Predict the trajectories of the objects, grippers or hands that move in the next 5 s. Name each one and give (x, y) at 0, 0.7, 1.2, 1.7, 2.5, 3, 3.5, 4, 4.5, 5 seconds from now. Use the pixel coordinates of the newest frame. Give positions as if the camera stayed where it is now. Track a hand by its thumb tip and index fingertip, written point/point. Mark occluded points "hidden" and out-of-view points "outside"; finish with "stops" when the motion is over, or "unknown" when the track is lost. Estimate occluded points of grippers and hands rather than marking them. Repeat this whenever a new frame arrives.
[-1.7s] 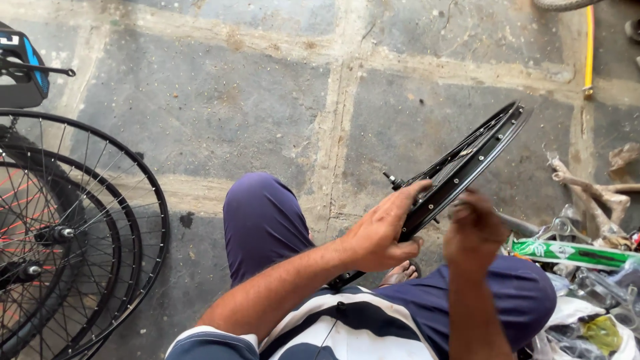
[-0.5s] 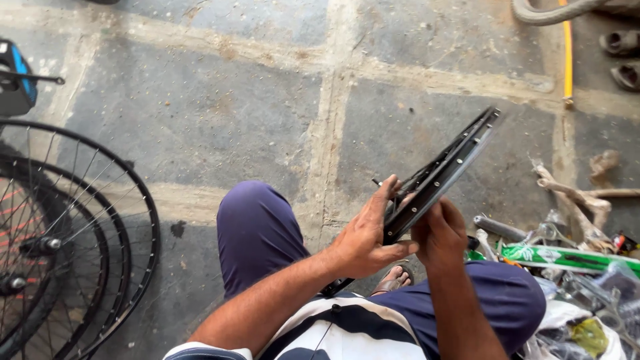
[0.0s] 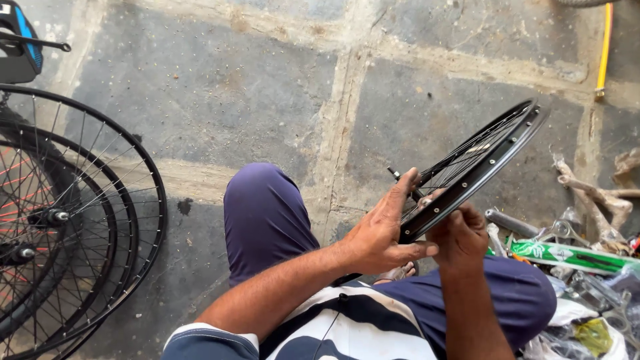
black spoked bicycle wheel: (450, 180) (460, 182) (460, 184) (449, 177) (451, 179) (459, 184) stops
left hand: (433, 253)/(408, 168) (438, 260)/(418, 175) (407, 275)/(413, 204) (413, 245)/(419, 174) (434, 253)/(412, 168) (441, 262)/(420, 177) (443, 265)/(423, 178) (445, 266)/(429, 182) (441, 260)/(423, 177) (444, 261)/(427, 178)
right hand: (452, 214)/(455, 201) (431, 215)/(445, 213) (459, 215)/(456, 202) (433, 215)/(442, 204) (430, 209)/(432, 192) (433, 213)/(449, 193) (436, 198)/(453, 202) (437, 212)/(449, 201) (434, 207)/(447, 196) (462, 228)/(460, 194)

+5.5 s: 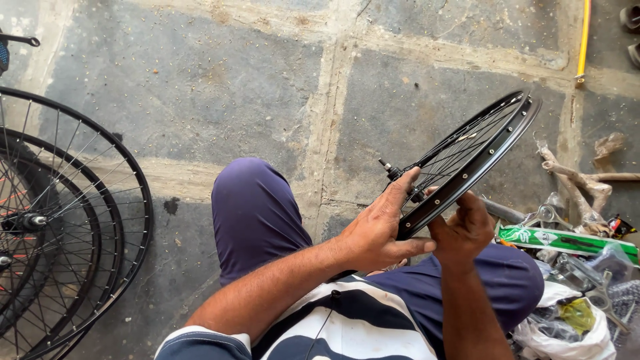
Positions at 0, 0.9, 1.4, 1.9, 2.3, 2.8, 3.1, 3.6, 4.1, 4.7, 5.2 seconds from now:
black spoked bicycle wheel: (450, 172) (434, 168) (438, 171) (445, 169) (449, 172) (447, 176) (430, 165) (434, 165) (441, 163) (445, 166) (448, 167)
small silver spoke wrench: hidden hidden (409, 188) (425, 190) (430, 193) (429, 188) (443, 184) (428, 186) (415, 188) (420, 194) (433, 192)
left hand: (428, 250)/(412, 169) (419, 233)/(397, 156) (424, 241)/(398, 159) (430, 246)/(408, 162) (433, 251)/(410, 165) (390, 268)/(397, 203) (405, 222)/(415, 167) (425, 232)/(398, 149) (431, 239)/(400, 151) (437, 244)/(410, 153) (442, 246)/(416, 157)
right hand: (427, 204)/(448, 188) (428, 183)/(409, 175) (411, 188)/(417, 178) (424, 211)/(433, 191) (437, 214)/(431, 194) (454, 200)/(449, 185) (444, 208)/(454, 195) (428, 206)/(431, 191) (415, 197)/(428, 184) (422, 219)/(416, 186) (441, 205)/(444, 183)

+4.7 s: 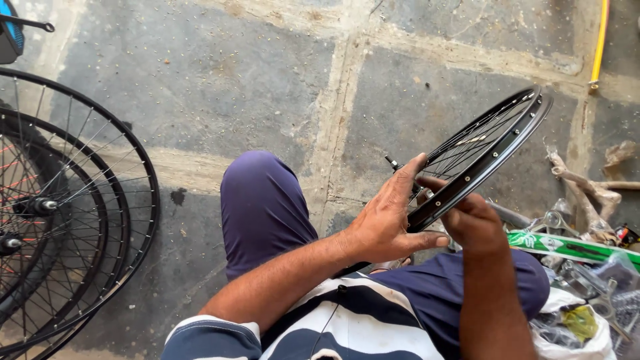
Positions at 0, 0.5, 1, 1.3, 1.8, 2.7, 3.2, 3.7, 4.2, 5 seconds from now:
small silver spoke wrench: (429, 195) (443, 193) (434, 193) (428, 193) hidden hidden (431, 195) (434, 190) (435, 195) (433, 197)
left hand: (446, 246)/(422, 153) (451, 248)/(428, 158) (448, 249)/(425, 157) (447, 246)/(423, 156) (387, 256)/(406, 203) (442, 242)/(416, 156) (445, 250)/(419, 162) (444, 248)/(418, 162) (448, 250)/(421, 163) (448, 251)/(424, 164)
right hand: (430, 220)/(425, 187) (451, 207)/(455, 185) (432, 209)/(440, 183) (427, 202)/(446, 192) (464, 194)/(470, 186) (422, 194)/(442, 194) (422, 196)/(425, 181) (438, 222)/(453, 191) (447, 214)/(431, 190) (427, 207)/(429, 184)

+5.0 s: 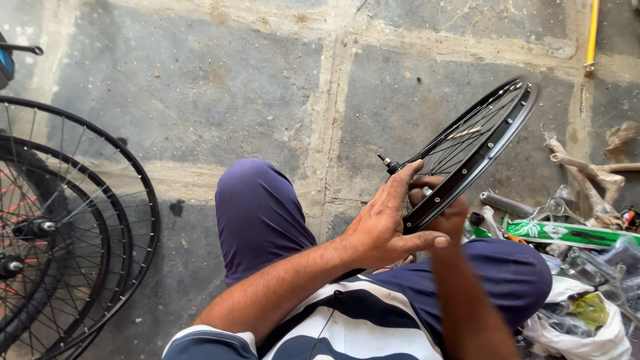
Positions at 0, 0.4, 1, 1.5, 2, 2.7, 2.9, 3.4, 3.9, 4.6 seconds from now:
small silver spoke wrench: (427, 192) (426, 189) (426, 190) (426, 190) (426, 184) (426, 188) (426, 189) hidden hidden (481, 152)
left hand: (442, 246)/(415, 160) (439, 245)/(412, 161) (445, 247)/(413, 157) (438, 245)/(410, 162) (434, 239)/(406, 158) (435, 241)/(405, 159) (436, 244)/(408, 160) (434, 242)/(405, 157) (437, 247)/(409, 161) (394, 237)/(413, 186)
right hand: (422, 202)/(422, 180) (415, 187)/(438, 200) (419, 211)/(425, 186) (410, 188)/(424, 171) (412, 187)/(436, 188) (437, 205)/(428, 171) (445, 205)/(418, 179) (446, 204)/(436, 177) (428, 214)/(431, 184) (485, 167)/(486, 163)

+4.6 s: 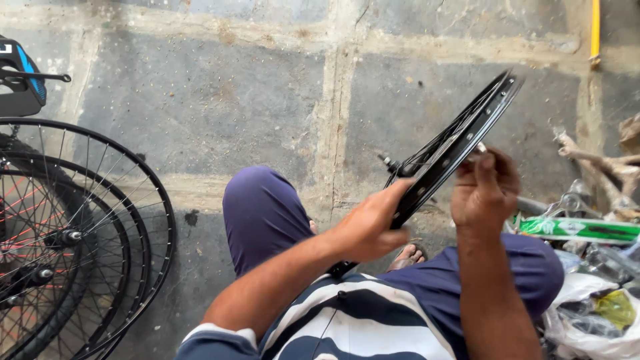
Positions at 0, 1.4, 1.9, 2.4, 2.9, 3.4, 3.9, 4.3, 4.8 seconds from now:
black spoked bicycle wheel: (440, 164) (413, 191) (445, 163) (448, 156) (447, 159) (445, 159) stops
small silver spoke wrench: (481, 149) hidden hidden (436, 178) (432, 178) (428, 177) hidden hidden hidden
left hand: (399, 236)/(415, 185) (457, 230)/(419, 158) (439, 234)/(409, 153) (444, 233)/(413, 152) (443, 234)/(412, 156) (440, 232)/(408, 154) (440, 234)/(410, 157) (436, 232)/(406, 155) (435, 228)/(402, 153)

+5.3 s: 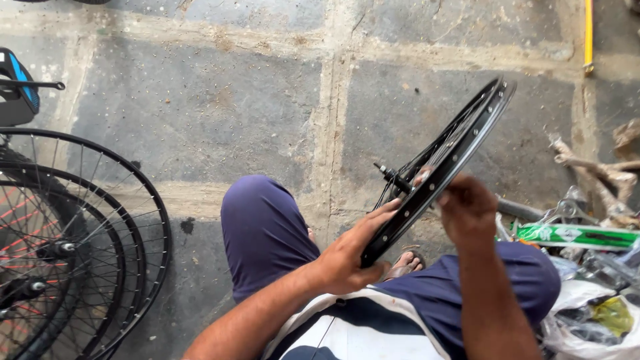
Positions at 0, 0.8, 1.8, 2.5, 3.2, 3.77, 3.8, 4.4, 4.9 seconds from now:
small silver spoke wrench: hidden (406, 190) (409, 193) (419, 194) (415, 195) (411, 196) (412, 195) (431, 193) (447, 192)
left hand: (391, 264)/(397, 205) (421, 241)/(391, 163) (426, 248)/(393, 165) (427, 250)/(395, 168) (421, 247)/(392, 168) (425, 249)/(397, 169) (424, 249)/(396, 169) (425, 247)/(397, 167) (393, 245)/(407, 195)
right hand: (442, 198)/(451, 181) (428, 201)/(427, 188) (407, 198)/(412, 180) (425, 211)/(416, 192) (415, 214)/(409, 189) (404, 203)/(424, 200) (401, 202)/(425, 203) (414, 214)/(408, 187) (434, 203)/(458, 186)

